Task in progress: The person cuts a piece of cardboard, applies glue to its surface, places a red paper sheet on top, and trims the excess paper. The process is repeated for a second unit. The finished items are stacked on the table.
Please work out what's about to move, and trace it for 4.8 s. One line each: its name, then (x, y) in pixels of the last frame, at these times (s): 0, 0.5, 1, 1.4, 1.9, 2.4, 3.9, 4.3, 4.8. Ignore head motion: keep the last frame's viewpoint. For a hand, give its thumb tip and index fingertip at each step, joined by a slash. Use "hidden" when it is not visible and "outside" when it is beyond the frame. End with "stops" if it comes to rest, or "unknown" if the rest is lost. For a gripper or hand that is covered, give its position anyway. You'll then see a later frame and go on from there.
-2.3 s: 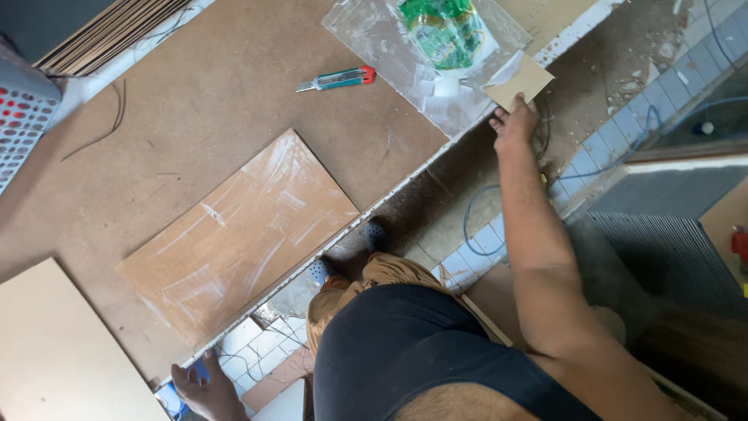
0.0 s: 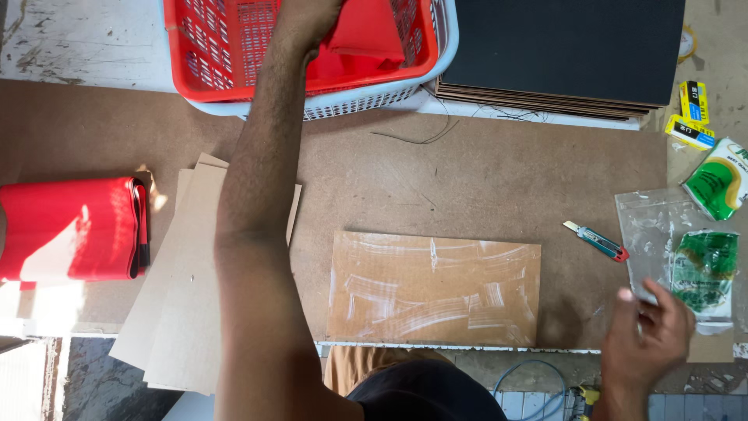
stack of red paper sheets: (365, 29) (442, 79) (486, 169) (473, 176) (477, 166) (525, 159) (523, 158) (511, 162) (495, 167)
left hand: outside (369, 36)/(366, 35) (371, 180)/(379, 162) (379, 193)/(374, 185) (375, 183)/(361, 173) (434, 173)/(417, 161) (446, 156)/(430, 143) (403, 171)/(394, 158) (375, 167)/(336, 166)
right hand: (625, 296)/(643, 290) (437, 65)/(494, 40) outside/(744, 26) (529, 202)/(539, 196) (533, 193)/(554, 185) (514, 163)/(522, 164) (518, 161)/(498, 157) (552, 160)/(536, 155) (569, 187)/(567, 181)

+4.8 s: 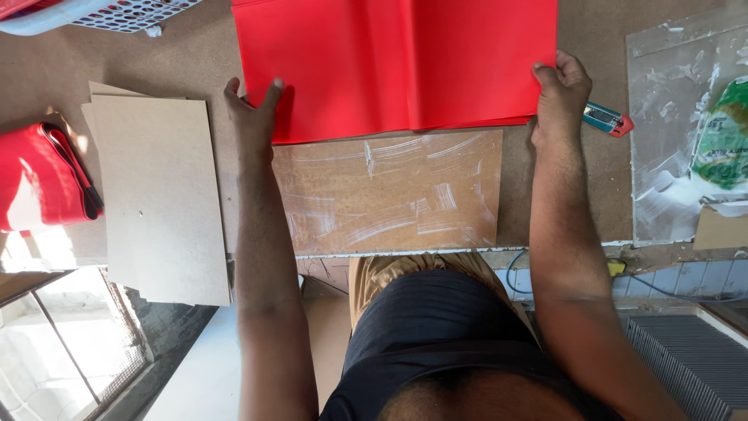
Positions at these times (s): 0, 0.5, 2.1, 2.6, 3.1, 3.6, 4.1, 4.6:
stack of red paper sheets: (397, 64) (391, 66) (219, 198) (35, 93) outside outside hidden hidden
single red paper sheet: hidden hidden hidden hidden hidden (349, 233) outside (488, 382)
left hand: (269, 80)/(231, 83) (312, 60)/(295, 37) (183, 121)/(146, 79) unknown
right hand: (542, 60)/(544, 50) (365, 118)/(357, 85) (605, 27)/outside unknown

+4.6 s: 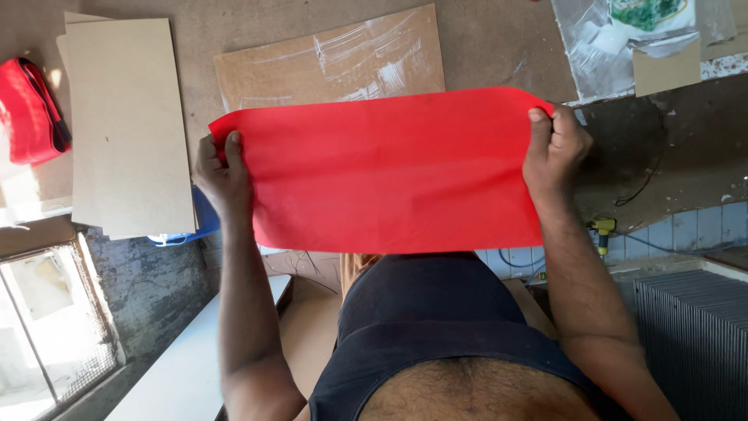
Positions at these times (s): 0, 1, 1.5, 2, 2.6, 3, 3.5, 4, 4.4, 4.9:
single red paper sheet: (386, 173) (338, 124) (329, 108) (326, 102) (344, 104) (381, 191) (370, 145) (333, 106) (326, 102) (328, 97)
left hand: (234, 135)/(232, 148) (228, 108)/(229, 111) (223, 83)/(222, 84) (225, 78)/(228, 80) (216, 74)/(224, 77) (261, 166)/(260, 165) (260, 139)/(261, 139) (218, 88)/(224, 92) (217, 82)/(220, 85) (215, 73)/(218, 74)
right hand: (534, 114)/(536, 122) (447, 60)/(452, 63) (436, 30)/(443, 36) (436, 29)/(446, 34) (486, 74)/(489, 80) (518, 146)/(519, 147) (499, 88)/(505, 90) (456, 47)/(461, 52) (428, 28)/(437, 32) (429, 27)/(436, 30)

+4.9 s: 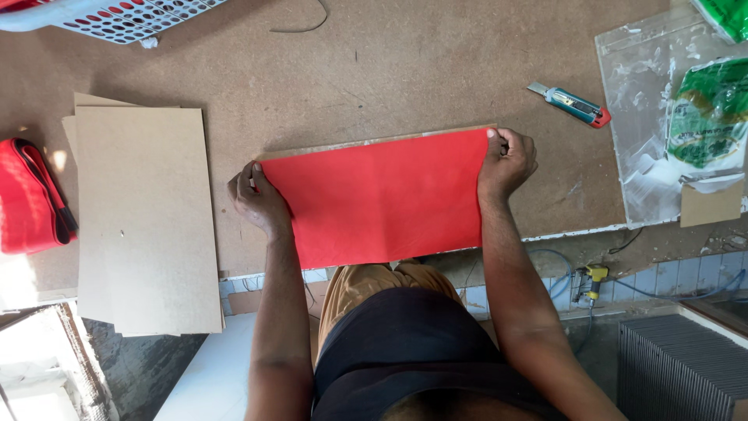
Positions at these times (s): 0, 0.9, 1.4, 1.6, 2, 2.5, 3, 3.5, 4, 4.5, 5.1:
single red paper sheet: (380, 199) (379, 195) (388, 199) (386, 195) (392, 197) (394, 198) (380, 201) (386, 202) (384, 202) (396, 197) (390, 196)
left hand: (253, 167)/(254, 165) (257, 160)/(256, 157) (284, 210)/(267, 203) (286, 235)/(277, 230) (284, 237)/(277, 233) (282, 234)/(270, 229) (429, 229)/(421, 187) (317, 208)/(278, 180) (312, 205)/(277, 178) (323, 200)/(288, 171) (443, 236)/(425, 195)
right hand: (492, 133)/(497, 134) (494, 128)/(500, 131) (498, 208)/(513, 202) (501, 231)/(512, 231) (507, 233)/(514, 233) (505, 230)/(515, 226) (434, 182)/(447, 154) (377, 202)/(393, 164) (436, 174)/(486, 137) (397, 220)/(435, 174) (464, 194)/(512, 168)

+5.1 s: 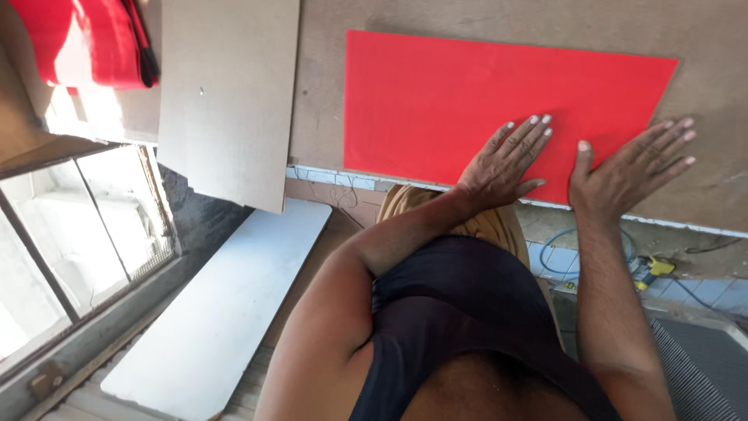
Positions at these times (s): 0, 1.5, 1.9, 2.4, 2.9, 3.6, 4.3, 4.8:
rectangular brown cardboard panel: hidden hidden hidden (491, 120) (526, 76) (495, 102) (490, 101) (489, 106)
single red paper sheet: (497, 117) (479, 116) (483, 119) (491, 120) outside (515, 33) (501, 31) (498, 36)
teal and red utility knife: outside outside outside outside outside (729, 90) (674, 75) (668, 86)
left hand: (540, 180)/(541, 126) (415, 88)/(393, 38) (396, 80)/(366, 46) (350, 122)/(340, 108) (302, 110)/(271, 98) (590, 145)/(629, 55) (585, 145)/(627, 50) (586, 143)/(624, 50)
right hand: (588, 143)/(669, 129) (567, 132)/(652, 113) (593, 210)/(653, 206) (648, 169)/(660, 151) outside (724, 103)/(727, 89) (665, 82)/(710, 41) (660, 88)/(691, 48)

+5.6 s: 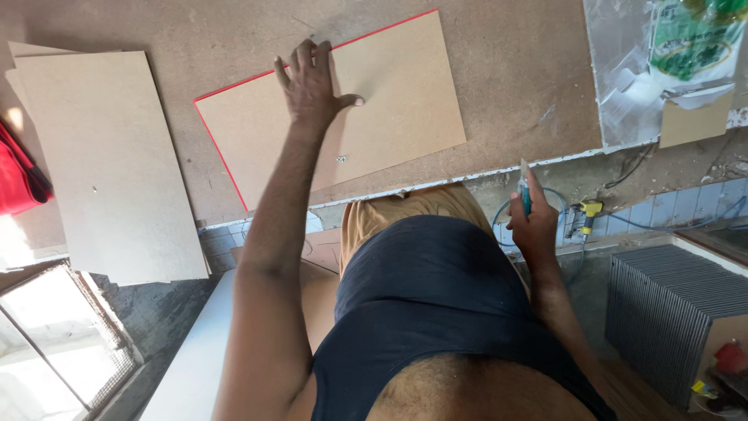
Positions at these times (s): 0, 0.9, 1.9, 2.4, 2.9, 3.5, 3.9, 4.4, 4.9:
rectangular brown cardboard panel: (337, 111) (267, 121) (291, 135) (303, 134) (294, 127) (295, 130) (341, 131) (340, 113) (337, 112)
single red paper sheet: (333, 48) (157, 147) (259, 183) (258, 178) (247, 181) (246, 203) (370, 194) (427, 149) (428, 147)
teal and red utility knife: (526, 196) (554, 122) (264, 17) (285, 33) (468, 157) (566, 109) (567, 106) (446, 31) (446, 32)
left hand: (362, 106)/(325, 43) (210, 153)/(201, 157) (313, 108)/(240, 51) (318, 103)/(251, 54) (288, 107)/(212, 119) (330, 202)/(320, 191) (428, 161)/(423, 178) (429, 101)/(406, 23) (428, 100)/(407, 24)
right hand: (513, 195)/(524, 168) (542, 128)/(548, 91) (255, 23)/(257, 5) (278, 39)/(277, 25) (459, 157)/(441, 138) (558, 111)/(562, 80) (561, 105)/(567, 71) (442, 28)/outside (441, 33)/outside

